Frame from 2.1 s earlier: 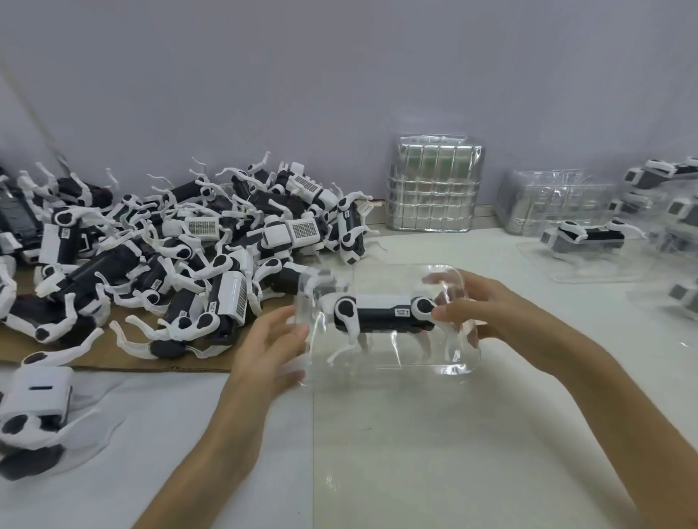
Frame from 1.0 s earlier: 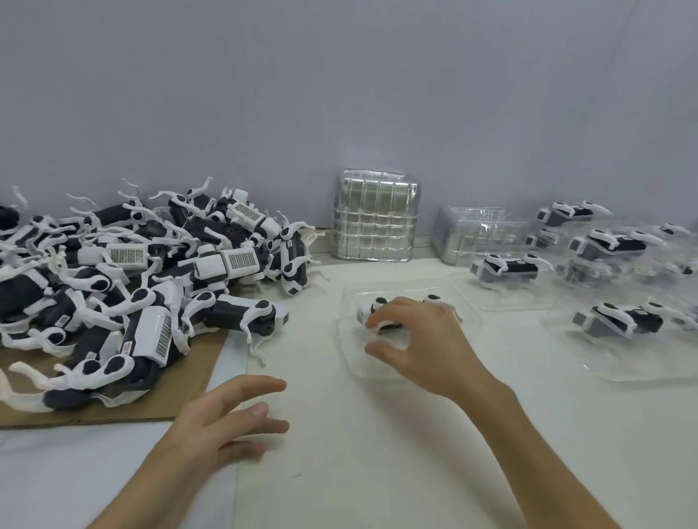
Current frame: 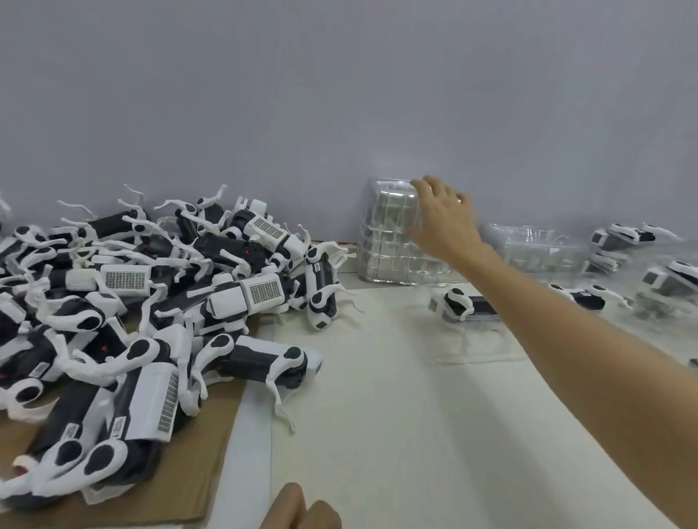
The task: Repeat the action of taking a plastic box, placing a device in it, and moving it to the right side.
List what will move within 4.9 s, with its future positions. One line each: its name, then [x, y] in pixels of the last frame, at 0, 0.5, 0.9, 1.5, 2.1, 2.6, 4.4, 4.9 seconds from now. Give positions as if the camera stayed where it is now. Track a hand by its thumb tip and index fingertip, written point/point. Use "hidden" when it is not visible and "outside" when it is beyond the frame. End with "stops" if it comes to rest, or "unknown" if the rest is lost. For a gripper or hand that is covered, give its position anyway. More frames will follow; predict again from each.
stack of clear plastic trays: [408, 209] [408, 235] [407, 270] [405, 410] [339, 459] [338, 454] [479, 212] [438, 213]

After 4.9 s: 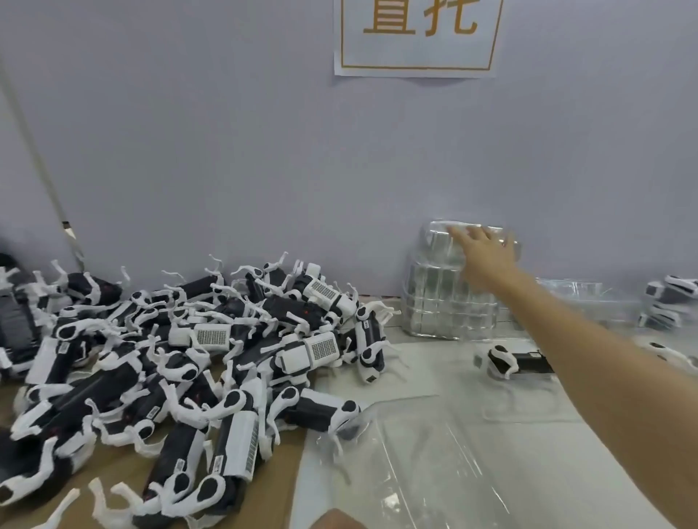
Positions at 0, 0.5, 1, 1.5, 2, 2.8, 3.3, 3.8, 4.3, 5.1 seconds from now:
stack of clear plastic trays: [475, 280] [462, 274] stops
clear plastic tray: hidden hidden [421, 491] outside outside outside outside outside outside outside
black and white robot dog toy: [316, 411] [316, 411] [316, 411] [316, 411] [337, 416] [551, 404] [451, 482] outside [421, 528] [391, 491]

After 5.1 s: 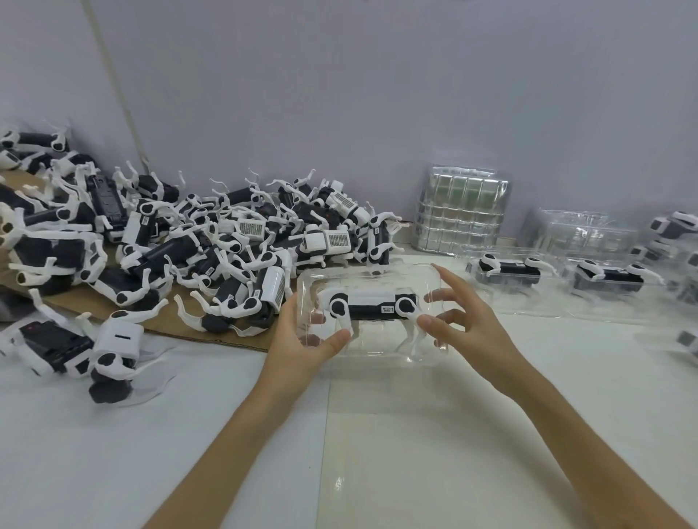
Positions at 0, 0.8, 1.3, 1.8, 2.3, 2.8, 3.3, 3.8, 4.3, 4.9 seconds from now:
clear plastic tray: [373, 314] [361, 315] [372, 322] [379, 325] [381, 321] [388, 327] [388, 332] [400, 345] [458, 341] [662, 347]
black and white robot dog toy: [371, 307] [361, 308] [377, 320] [392, 320] [386, 320] [392, 320] [386, 325] [400, 332] [460, 332] [670, 335]
left hand: [354, 331]/[316, 288] [347, 323]/[320, 309] [384, 347]/[339, 324] [388, 342]/[332, 322] [399, 354]/[351, 325] [392, 342]/[339, 321] [344, 309]/[340, 313] [352, 327]/[346, 308] [355, 331]/[364, 315] [358, 340]/[375, 332]
right hand: [419, 317]/[431, 263] [412, 310]/[432, 269] [370, 348]/[383, 341] [378, 335]/[393, 333] [383, 338]/[387, 318] [384, 331]/[399, 328] [447, 292]/[428, 276] [449, 302]/[453, 280] [386, 342]/[388, 307] [536, 305]/[529, 277]

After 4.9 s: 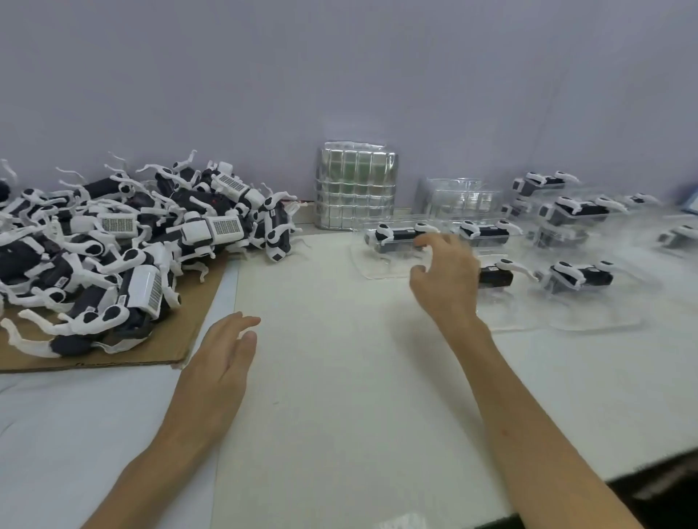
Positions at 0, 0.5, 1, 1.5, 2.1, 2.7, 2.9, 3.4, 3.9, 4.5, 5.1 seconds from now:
robot dog toy in clear tray: [398, 239] [398, 239] [398, 239] [398, 239] [398, 239] [398, 239] [398, 239] [398, 239] [445, 275] [395, 263] [469, 229]
clear plastic tray: [485, 288] [539, 286] [588, 283] [628, 280] [595, 235] stops
black and white robot dog toy: [485, 276] [538, 272] [585, 269] [626, 266] [589, 220] stops
robot dog toy in clear tray: [576, 210] [576, 210] [576, 210] [576, 210] [577, 208] [527, 284] [569, 275] [582, 273] stops
left hand: [250, 331]/[268, 320] [252, 335]/[266, 320] [253, 336]/[263, 321] [256, 338]/[265, 325] [265, 344]/[272, 327] [276, 347]/[278, 331] [274, 347]/[278, 334] [276, 348]/[277, 335] [282, 353]/[280, 338] [282, 356]/[277, 348] [282, 355]/[276, 351]
right hand: [421, 267]/[414, 242] [439, 263]/[435, 249] [503, 287]/[496, 277] [548, 273]/[546, 264] [555, 224]/[557, 214] [505, 294]/[499, 283] [545, 277]/[544, 269] [389, 259]/[393, 219] [421, 297]/[425, 283] [376, 283]/[386, 279] [446, 254]/[437, 222]

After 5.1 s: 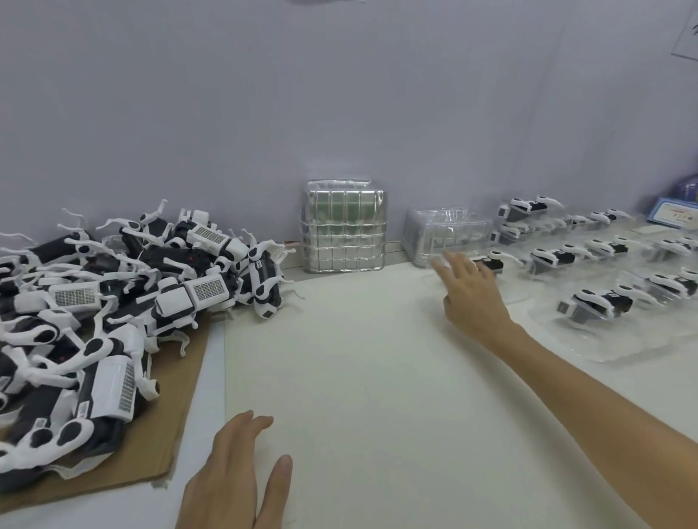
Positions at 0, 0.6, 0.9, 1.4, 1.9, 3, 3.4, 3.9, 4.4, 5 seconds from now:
robot dog toy in clear tray: [476, 268] [517, 262] [511, 270] stops
stack of clear plastic trays: [345, 207] [345, 207] [345, 207] [344, 199] [356, 150] [246, 360] [245, 365] [250, 370] [253, 367] [254, 364]
left hand: [296, 460]/[283, 443] [302, 474]/[293, 460] [307, 482]/[291, 472] [307, 475]/[290, 437] [309, 487]/[301, 478] [246, 431]/[265, 418] [243, 438]/[260, 430] [246, 432]/[262, 419] [235, 427]/[277, 391] [258, 441]/[298, 419]
right hand: [451, 294]/[437, 260] [470, 293]/[471, 273] [386, 244]/[383, 219] [346, 190]/[333, 183] [350, 163]/[340, 143] [246, 467]/[268, 370] [243, 462]/[261, 376] [242, 455]/[270, 373] [271, 429]/[284, 349] [253, 476]/[279, 349]

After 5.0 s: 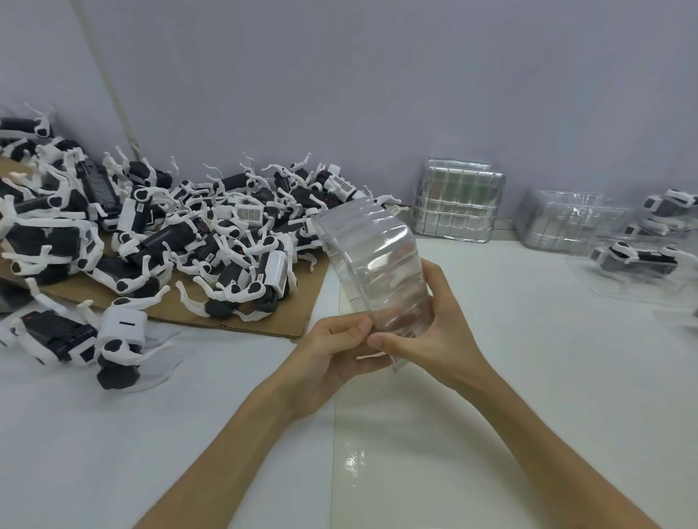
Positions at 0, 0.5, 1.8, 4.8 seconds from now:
stack of clear plastic trays: [374, 273] [375, 271] [355, 282] [504, 235]
left hand: [375, 316]/[401, 318] [371, 312]/[386, 312] [373, 318]/[382, 308] [348, 328]/[350, 331]
right hand: [367, 338]/[397, 262] [374, 325]/[399, 269] [378, 331]/[398, 253] [573, 262]/[573, 230]

